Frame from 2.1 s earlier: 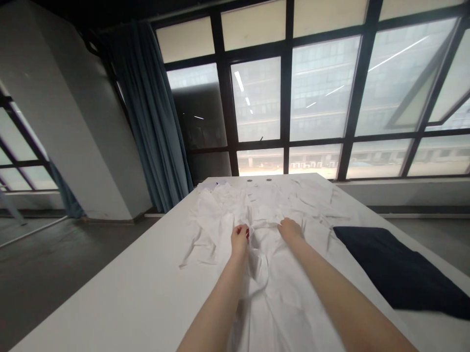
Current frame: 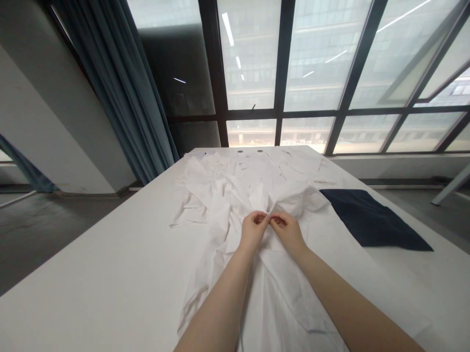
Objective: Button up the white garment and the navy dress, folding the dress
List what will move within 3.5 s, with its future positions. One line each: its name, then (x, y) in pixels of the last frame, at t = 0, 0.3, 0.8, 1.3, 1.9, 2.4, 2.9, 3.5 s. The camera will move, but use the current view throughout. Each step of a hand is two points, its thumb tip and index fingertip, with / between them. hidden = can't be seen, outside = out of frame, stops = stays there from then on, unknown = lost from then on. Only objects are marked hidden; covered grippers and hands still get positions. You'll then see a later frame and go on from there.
white button-up shirt: (270, 260) (270, 261) (272, 260) (276, 261) (270, 258) (259, 228) (264, 229) (266, 226)
left hand: (270, 216)/(269, 217) (266, 215)/(267, 218) (267, 216)/(267, 219) (271, 216)/(271, 218) (246, 210)/(246, 202) (249, 175)/(248, 172) (258, 191)/(258, 191) (262, 187)/(263, 188)
right hand: (271, 219)/(269, 219) (270, 219)/(269, 218) (271, 218)/(271, 221) (275, 217)/(275, 219) (276, 197)/(277, 201) (265, 162)/(266, 162) (268, 189)/(269, 187) (270, 183)/(268, 184)

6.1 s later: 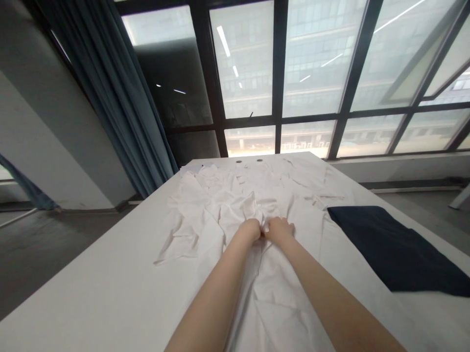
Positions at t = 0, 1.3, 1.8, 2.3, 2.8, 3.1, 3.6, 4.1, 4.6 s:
white button-up shirt: (266, 272) (274, 290) stops
left hand: (263, 230)/(261, 232) (268, 239)/(270, 237) (267, 239)/(270, 236) (268, 241)/(272, 239) (268, 239)/(269, 238) stops
right hand: (266, 231)/(269, 229) (276, 240)/(271, 238) (276, 241)/(271, 237) (277, 237)/(273, 233) (275, 242)/(270, 238) (274, 241)/(272, 240) stops

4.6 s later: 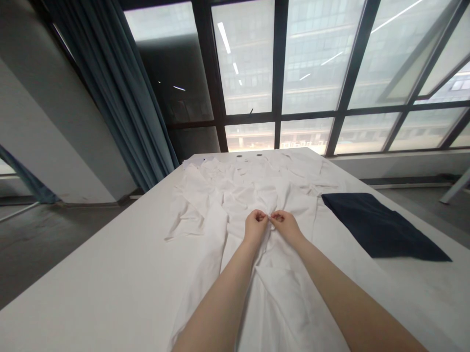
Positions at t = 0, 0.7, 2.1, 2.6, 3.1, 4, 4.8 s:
white button-up shirt: (272, 258) (271, 259) (269, 258) (269, 264) (268, 269) stops
left hand: (267, 218)/(266, 217) (268, 217)/(265, 214) (254, 227)/(254, 230) (249, 241)/(256, 239) (257, 252)/(257, 254) (266, 239)/(263, 243) (262, 243)/(261, 245)
right hand: (270, 218)/(271, 219) (270, 219)/(270, 220) (273, 218)/(276, 227) (304, 209)/(302, 213) (270, 243)/(274, 241) (272, 243)/(275, 242) (274, 239)/(276, 243)

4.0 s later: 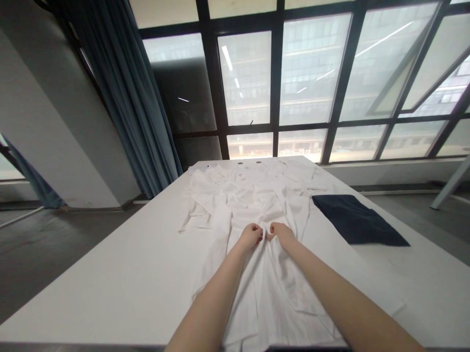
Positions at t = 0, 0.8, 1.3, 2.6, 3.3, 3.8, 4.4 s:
left hand: (263, 230)/(261, 233) (261, 233)/(260, 235) (268, 233)/(270, 235) stops
right hand: (269, 234)/(271, 234) (270, 231)/(272, 234) (273, 230)/(274, 231) (272, 236)/(273, 235) (275, 233)/(274, 236) (276, 234)/(276, 237) (282, 224)/(281, 230)

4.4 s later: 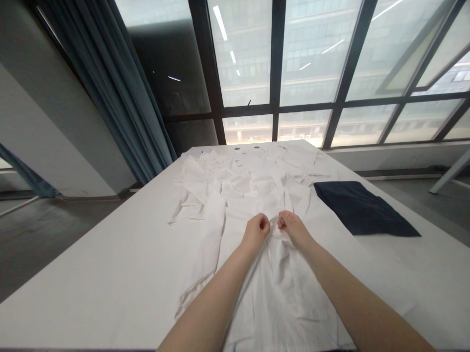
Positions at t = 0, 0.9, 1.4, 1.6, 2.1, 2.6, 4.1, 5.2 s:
left hand: (268, 226)/(269, 226) (258, 239)/(258, 232) (255, 248)/(255, 242) (245, 253)/(248, 251) (255, 272)/(258, 273) (239, 256)/(243, 255) (272, 269)/(273, 266) (271, 270)/(273, 268)
right hand: (280, 215)/(279, 222) (288, 262)/(273, 252) (308, 244)/(305, 244) (282, 265)/(281, 257) (281, 266)/(282, 267) (284, 260)/(284, 261) (275, 273)/(275, 271) (277, 268)/(274, 270)

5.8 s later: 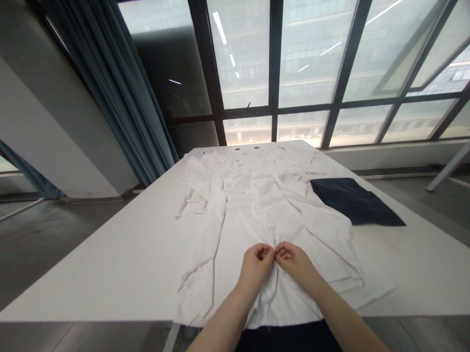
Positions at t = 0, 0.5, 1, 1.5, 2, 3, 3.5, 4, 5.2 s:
white button-up shirt: (269, 234) (267, 234) (265, 234) (264, 234) (265, 234) (266, 238) (266, 240) (258, 239) (254, 219)
left hand: (273, 251)/(275, 252) (270, 253)/(269, 254) (269, 251)/(267, 252) (268, 253)/(267, 252) (270, 254)/(271, 253) outside (193, 263)/(193, 245) (122, 264)/(119, 262) unknown
right hand: (275, 256)/(276, 255) (275, 254)/(273, 257) (274, 252)/(270, 255) (275, 254)/(271, 258) (275, 249)/(276, 256) (294, 329)/(279, 311) (334, 238)/(333, 219) (384, 224)/(383, 220) (268, 176)/(270, 180)

